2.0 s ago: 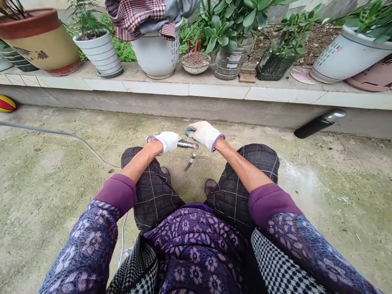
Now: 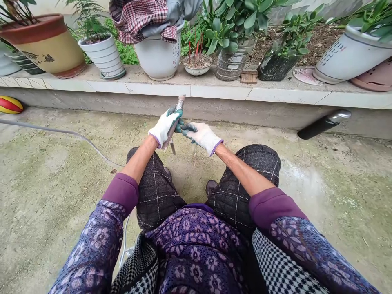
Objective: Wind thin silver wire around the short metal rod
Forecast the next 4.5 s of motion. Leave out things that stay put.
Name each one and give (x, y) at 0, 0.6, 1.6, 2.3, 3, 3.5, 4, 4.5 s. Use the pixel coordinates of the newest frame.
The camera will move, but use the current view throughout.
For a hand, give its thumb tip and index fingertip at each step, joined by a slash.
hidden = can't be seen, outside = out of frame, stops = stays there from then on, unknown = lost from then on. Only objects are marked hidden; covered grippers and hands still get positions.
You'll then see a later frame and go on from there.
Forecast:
thick rod with silver wire coil: (175, 118) (181, 106) (188, 113) (187, 124) (186, 119) (191, 118) (205, 143) (195, 118)
thin rod with small wire band: (172, 146) (187, 144) (176, 154) (180, 161) (178, 166) (183, 160) (188, 159) (182, 159)
left hand: (182, 113)/(181, 112) (185, 101)/(182, 101) (179, 122)/(177, 122) (180, 112)/(179, 116) (180, 114)/(176, 117) (184, 128)/(183, 129) (190, 147)/(193, 147) (192, 129)/(194, 129)
right hand: (184, 133)/(181, 130) (187, 119)/(190, 106) (196, 125)/(195, 114) (188, 129)/(186, 133) (190, 128)/(190, 123) (200, 129)/(196, 131) (214, 142)/(214, 141) (204, 130)/(203, 129)

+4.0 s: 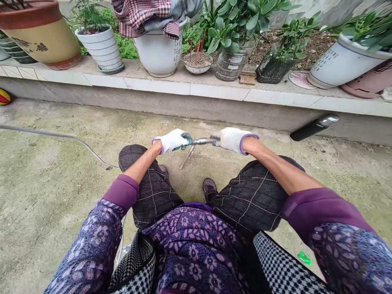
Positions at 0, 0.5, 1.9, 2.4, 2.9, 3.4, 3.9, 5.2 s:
thick rod with silver wire coil: (204, 141) (197, 116) (200, 130) (192, 137) (200, 137) (194, 114) (199, 145) (199, 126)
thin rod with small wire band: (187, 157) (182, 156) (187, 175) (180, 161) (176, 161) (182, 161) (181, 159) (181, 158)
left hand: (190, 145)/(193, 145) (193, 127)/(195, 127) (190, 135)/(190, 136) (187, 137)/(188, 137) (188, 139)/(190, 139) (190, 133)/(190, 134) (189, 140)/(188, 139) (191, 136)/(191, 136)
right hand: (213, 141)/(213, 140) (205, 128)/(204, 127) (209, 136)/(206, 133) (202, 143)/(196, 137) (208, 139)/(204, 136) (203, 125)/(200, 121) (207, 148)/(204, 146) (208, 132)/(205, 126)

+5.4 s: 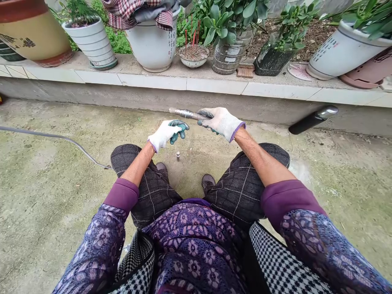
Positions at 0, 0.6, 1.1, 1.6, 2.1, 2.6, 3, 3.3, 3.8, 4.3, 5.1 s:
thick rod with silver wire coil: (190, 115) (191, 108) (200, 101) (195, 137) (195, 111) (196, 104) (204, 93) (204, 96) (198, 87) (193, 95) (218, 86)
thin rod with small wire band: (178, 156) (180, 157) (180, 156) (180, 156) (180, 154) (176, 160) (175, 161) (175, 165) (175, 169) (178, 170) (183, 171)
thin silver wire: hidden (186, 118) (188, 113) (186, 114) (184, 116) (187, 113) (190, 109) (188, 113) (182, 100) (196, 124) (202, 126)
left hand: (186, 128)/(187, 130) (184, 130)/(187, 130) (183, 130)/(187, 129) (183, 136)/(184, 137) (184, 128)/(187, 123) (181, 130)/(185, 129) (180, 139)/(185, 135) (179, 142)/(184, 140) (178, 134)/(181, 132) (196, 135)/(197, 140) (201, 146)/(207, 147)
right hand: (199, 124)/(196, 119) (198, 119)/(196, 113) (203, 111)/(206, 108) (206, 140)/(200, 137) (203, 121)/(200, 110) (203, 116)/(201, 107) (207, 107)/(208, 97) (206, 108)/(208, 99) (200, 105)/(202, 107) (194, 127)/(197, 123) (210, 128)/(201, 118)

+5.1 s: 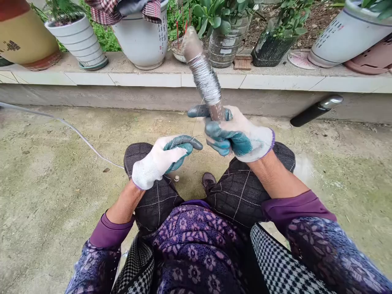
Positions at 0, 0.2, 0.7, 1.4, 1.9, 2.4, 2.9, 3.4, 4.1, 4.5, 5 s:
thick rod with silver wire coil: (208, 84) (206, 97) (199, 103) (210, 92) (199, 112) (196, 114) (202, 108) (205, 104) (215, 97) (214, 100) (216, 105)
thin rod with small wire band: (176, 178) (179, 177) (185, 173) hidden hidden hidden hidden (187, 182) (187, 181) (185, 191) (188, 192)
thin silver wire: (194, 128) (197, 140) (194, 128) hidden hidden hidden hidden (180, 151) (189, 143) (199, 147) (191, 156)
left hand: (194, 150)/(201, 150) (194, 159)/(201, 162) (192, 159)/(195, 164) (193, 167)/(196, 155) (185, 145)/(187, 147) (185, 150)/(181, 143) (187, 160)/(184, 157) (171, 162)/(173, 160) (180, 158)/(183, 160) (190, 169)/(198, 158) (181, 157)/(193, 159)
right hand: (201, 131)/(193, 119) (196, 136)/(194, 134) (195, 134)/(186, 124) (197, 119)/(197, 118) (187, 142)/(189, 133) (187, 145)/(189, 138) (189, 139)/(192, 133) (189, 130)/(197, 133) (199, 117)/(202, 120) (197, 120)/(201, 120) (200, 112)/(207, 118)

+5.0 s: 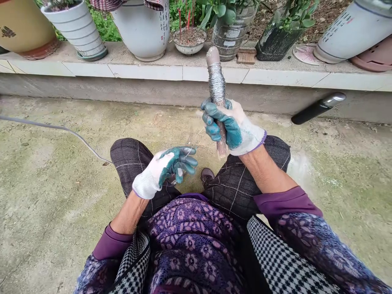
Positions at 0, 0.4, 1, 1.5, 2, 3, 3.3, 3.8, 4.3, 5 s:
thick rod with silver wire coil: (217, 96) (205, 87) (202, 77) (213, 72) (197, 90) (193, 97) (199, 94) (198, 98) stops
thin rod with small wire band: (187, 183) (189, 184) (184, 153) (175, 159) (173, 160) (191, 164) (190, 173) (188, 176) (190, 175) (189, 156)
thin silver wire: (191, 149) (190, 137) (191, 108) (193, 107) (189, 105) (179, 69) (181, 65) (185, 56) (182, 72) (187, 73)
left hand: (181, 150)/(192, 153) (191, 137)/(197, 134) (190, 122)/(191, 118) (185, 118)/(189, 111) (186, 111)/(184, 113) (190, 119)/(185, 127) (185, 127)/(187, 120) (187, 125)/(183, 129) (188, 124)/(183, 128) (182, 132)/(184, 126)
right hand: (202, 103)/(208, 110) (184, 93)/(195, 99) (184, 90)/(194, 84) (191, 81)/(201, 79) (187, 113)/(189, 101) (188, 119)/(191, 114) (189, 110)/(195, 106) (191, 123)/(186, 118) (185, 120)/(193, 115) (186, 120)/(189, 113)

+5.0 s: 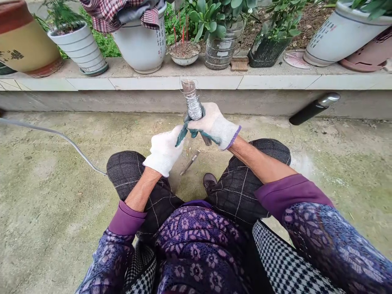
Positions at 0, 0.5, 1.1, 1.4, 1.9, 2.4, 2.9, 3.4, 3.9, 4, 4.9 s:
thick rod with silver wire coil: (195, 108) (213, 95) (198, 116) (209, 106) (206, 108) (209, 105) (211, 103) (215, 100) (208, 105) (202, 108) (236, 86)
thin rod with small wire band: (190, 163) (175, 170) (175, 170) (176, 171) (175, 170) (178, 169) (184, 164) (185, 183) (193, 184) stops
thin silver wire: (184, 85) (191, 113) (205, 75) (222, 62) (216, 63) (228, 56) (238, 54) (239, 49) (182, 104) (185, 107) (182, 97)
left hand: (182, 140)/(184, 133) (182, 139)/(184, 137) (185, 136)/(185, 137) (187, 140)/(193, 136) (189, 144)/(186, 123) (184, 131)/(188, 123) (186, 131)/(194, 133) (190, 142)/(193, 141) (179, 131)/(179, 126) (177, 132)/(177, 127) (140, 140)/(141, 137)
right hand: (185, 128)/(188, 122) (195, 111)/(196, 103) (181, 128)/(188, 125) (186, 115)/(195, 114) (184, 119)/(193, 113) (185, 121)/(196, 115) (186, 115)/(198, 113) (193, 110)/(202, 106) (197, 119)/(197, 111) (197, 122)/(199, 115) (228, 97)/(232, 93)

